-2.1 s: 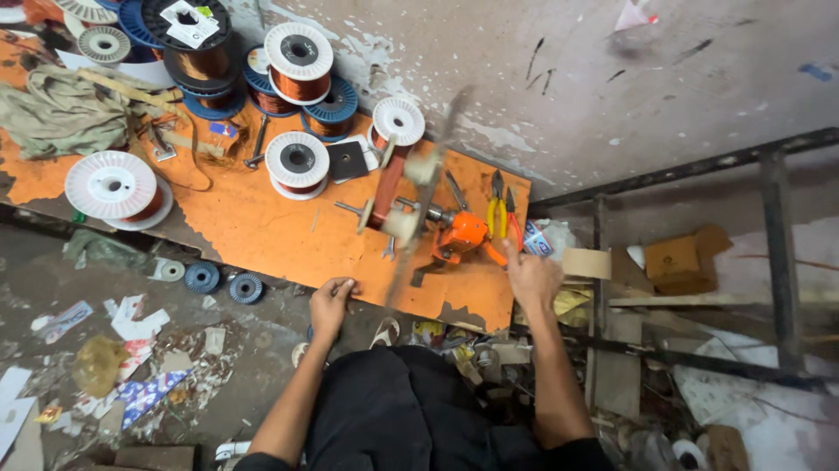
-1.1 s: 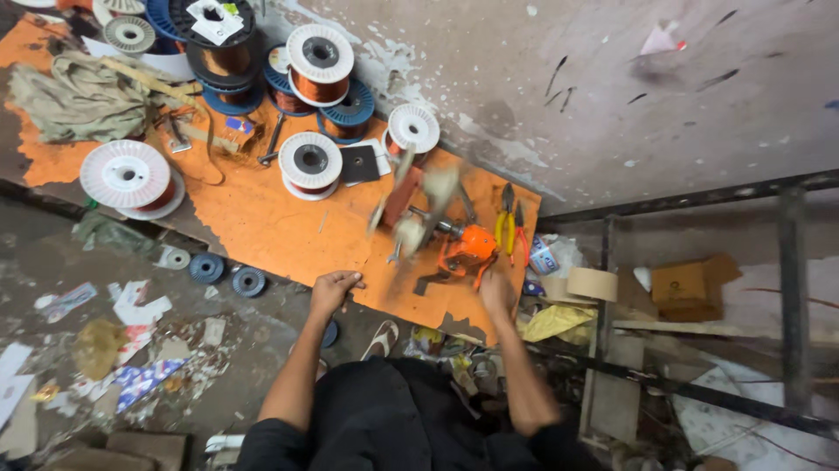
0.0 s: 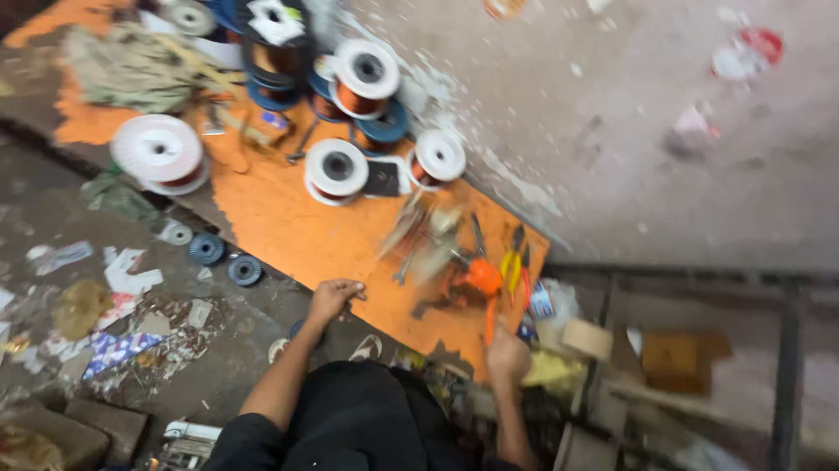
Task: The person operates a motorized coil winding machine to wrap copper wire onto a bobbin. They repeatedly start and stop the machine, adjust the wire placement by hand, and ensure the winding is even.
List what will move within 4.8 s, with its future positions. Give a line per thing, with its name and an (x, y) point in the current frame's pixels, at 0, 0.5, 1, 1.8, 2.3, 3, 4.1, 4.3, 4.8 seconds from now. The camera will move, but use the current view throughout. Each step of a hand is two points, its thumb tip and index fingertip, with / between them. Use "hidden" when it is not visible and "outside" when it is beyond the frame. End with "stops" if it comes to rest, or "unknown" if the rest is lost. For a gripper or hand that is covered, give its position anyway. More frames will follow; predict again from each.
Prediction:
orange winder crank handle: (493, 318) (494, 299) (531, 295) (519, 283) (528, 312) (535, 302) (497, 335) (534, 297) (510, 332)
right hand: (502, 318)/(498, 341) (501, 268)/(503, 280) (561, 265)/(556, 277) (538, 257)/(533, 280) (556, 285)/(545, 311) (566, 269)/(555, 291) (515, 325)/(512, 349) (564, 265)/(552, 286) (538, 316)/(528, 340)

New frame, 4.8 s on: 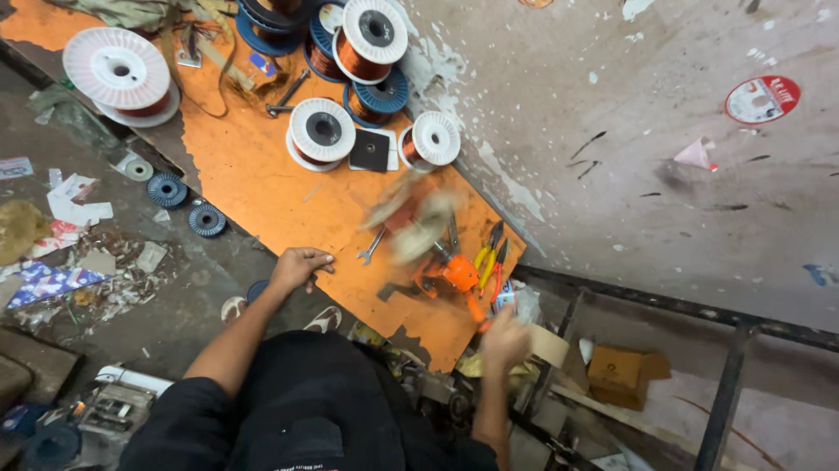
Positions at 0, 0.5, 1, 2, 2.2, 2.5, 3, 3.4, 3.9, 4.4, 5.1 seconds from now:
orange winder crank handle: (477, 313) (450, 306) (466, 279) (484, 307) (495, 269) (455, 301) (499, 266) (457, 305) (509, 270) (456, 294) (508, 278)
right hand: (507, 300)/(494, 322) (458, 301)/(447, 324) (471, 254)/(473, 268) (517, 290)/(507, 303) (524, 243)/(516, 263) (449, 297)/(448, 307) (527, 237)/(520, 255) (461, 299)/(448, 320) (536, 244)/(531, 262) (458, 289)/(455, 296) (539, 252)/(532, 270)

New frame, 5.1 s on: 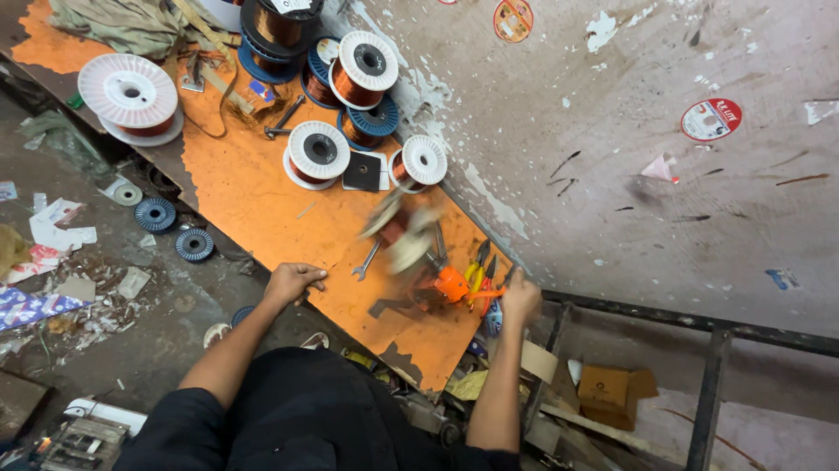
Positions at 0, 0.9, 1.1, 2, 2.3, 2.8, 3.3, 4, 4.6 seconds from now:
coil bobbin with copper winding on wooden bar: (400, 233) (399, 229) (406, 222) (403, 227) (412, 221) (402, 227) (403, 227) (412, 215) (415, 225)
orange winder crank handle: (489, 293) (449, 324) (469, 320) (474, 287) (442, 310) (463, 321) (491, 295) (483, 269) (461, 296)
left hand: (322, 273)/(323, 276) (324, 271)/(326, 275) (324, 270)/(326, 273) (325, 270)/(326, 274) (326, 269)/(327, 273) (326, 270)/(327, 273) (327, 269)/(328, 273) (333, 263)/(332, 266) (372, 251)/(375, 256)
right hand: (517, 267)/(511, 286) (455, 323)/(447, 342) (487, 311)/(486, 332) (462, 266)/(465, 273) (447, 296)/(445, 302) (476, 317)/(472, 336) (519, 273)/(516, 292) (492, 249)/(492, 264) (455, 283)/(462, 279)

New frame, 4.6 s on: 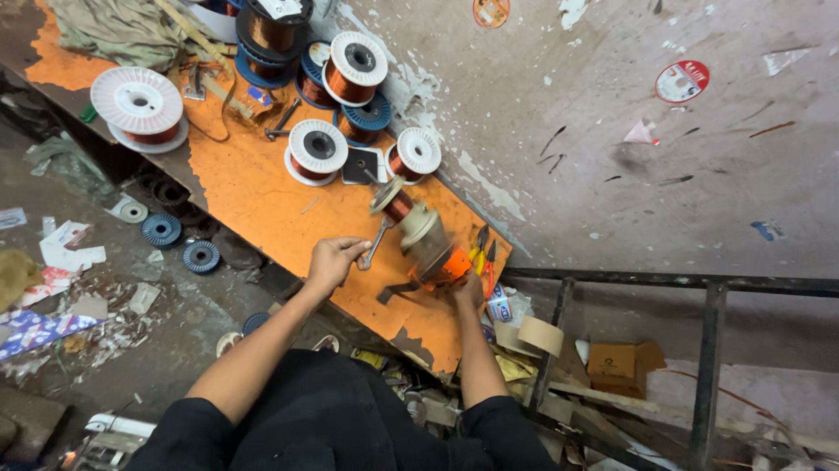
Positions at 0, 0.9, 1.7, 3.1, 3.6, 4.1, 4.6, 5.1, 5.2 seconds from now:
coil bobbin with copper winding on wooden bar: (408, 217) (384, 225) (383, 229) (378, 212) (393, 211) (399, 193) (395, 209) (392, 206) (392, 203)
orange winder crank handle: (458, 284) (510, 280) (392, 190) stops
left hand: (367, 243)/(371, 248) (367, 261)/(368, 262) (349, 268)/(348, 268) (377, 181)/(378, 177) (390, 211)/(385, 230) (386, 224)/(386, 225) (385, 210)/(377, 184) stops
right hand: (452, 274)/(458, 270) (446, 293)/(446, 305) (453, 262)/(449, 262) (435, 273)/(452, 234) (453, 276)/(455, 258) (444, 249)/(447, 241) (449, 251)/(453, 243) (435, 230)/(437, 219) (429, 220)/(429, 207)

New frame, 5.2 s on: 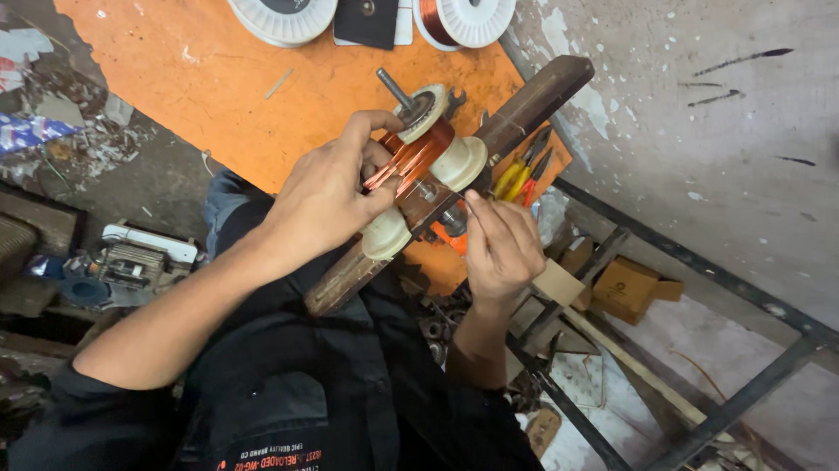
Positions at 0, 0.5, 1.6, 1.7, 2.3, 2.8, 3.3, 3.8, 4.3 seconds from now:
coil bobbin with copper winding on wooden bar: (414, 170) (413, 164) (402, 161) (393, 175) (380, 161) stops
left hand: (396, 184)/(392, 123) (390, 185)/(390, 115) (415, 373)/(404, 336) outside outside outside outside outside outside
right hand: (473, 202)/(477, 192) (463, 193)/(456, 174) (424, 192)/(414, 165) (421, 185)/(406, 163) (410, 172)/(394, 159) stops

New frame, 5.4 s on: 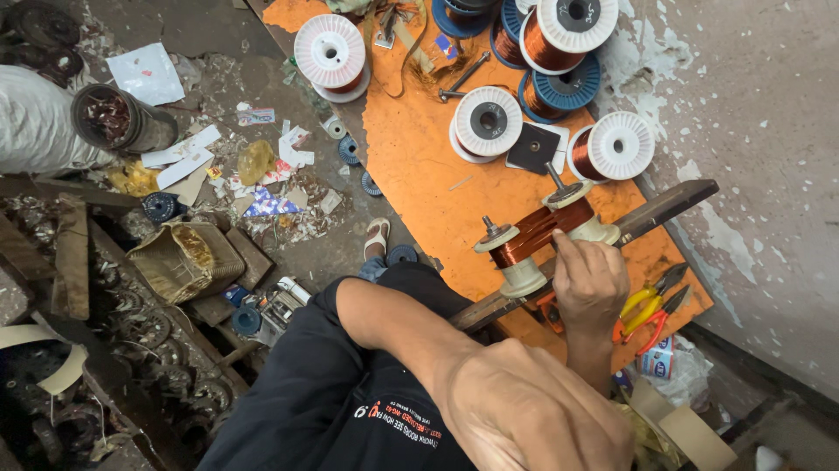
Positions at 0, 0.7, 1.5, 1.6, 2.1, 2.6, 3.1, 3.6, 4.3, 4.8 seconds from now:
left hand: outside (537, 454)/(560, 448) (559, 219)/(552, 205) (563, 219)/(554, 205) (578, 215)/(550, 205) (566, 222)/(549, 209) (567, 220)/(547, 210) (566, 202)/(547, 210) (552, 234)/(551, 192) (545, 240)/(551, 230)
right hand: (566, 247)/(559, 231) (568, 247)/(560, 229) (569, 253)/(565, 235) (566, 254)/(563, 236) (565, 257)/(558, 236) (564, 263)/(555, 238) (559, 260)/(555, 238) (564, 260)/(556, 238) (554, 261)/(561, 253) (555, 256)/(566, 238)

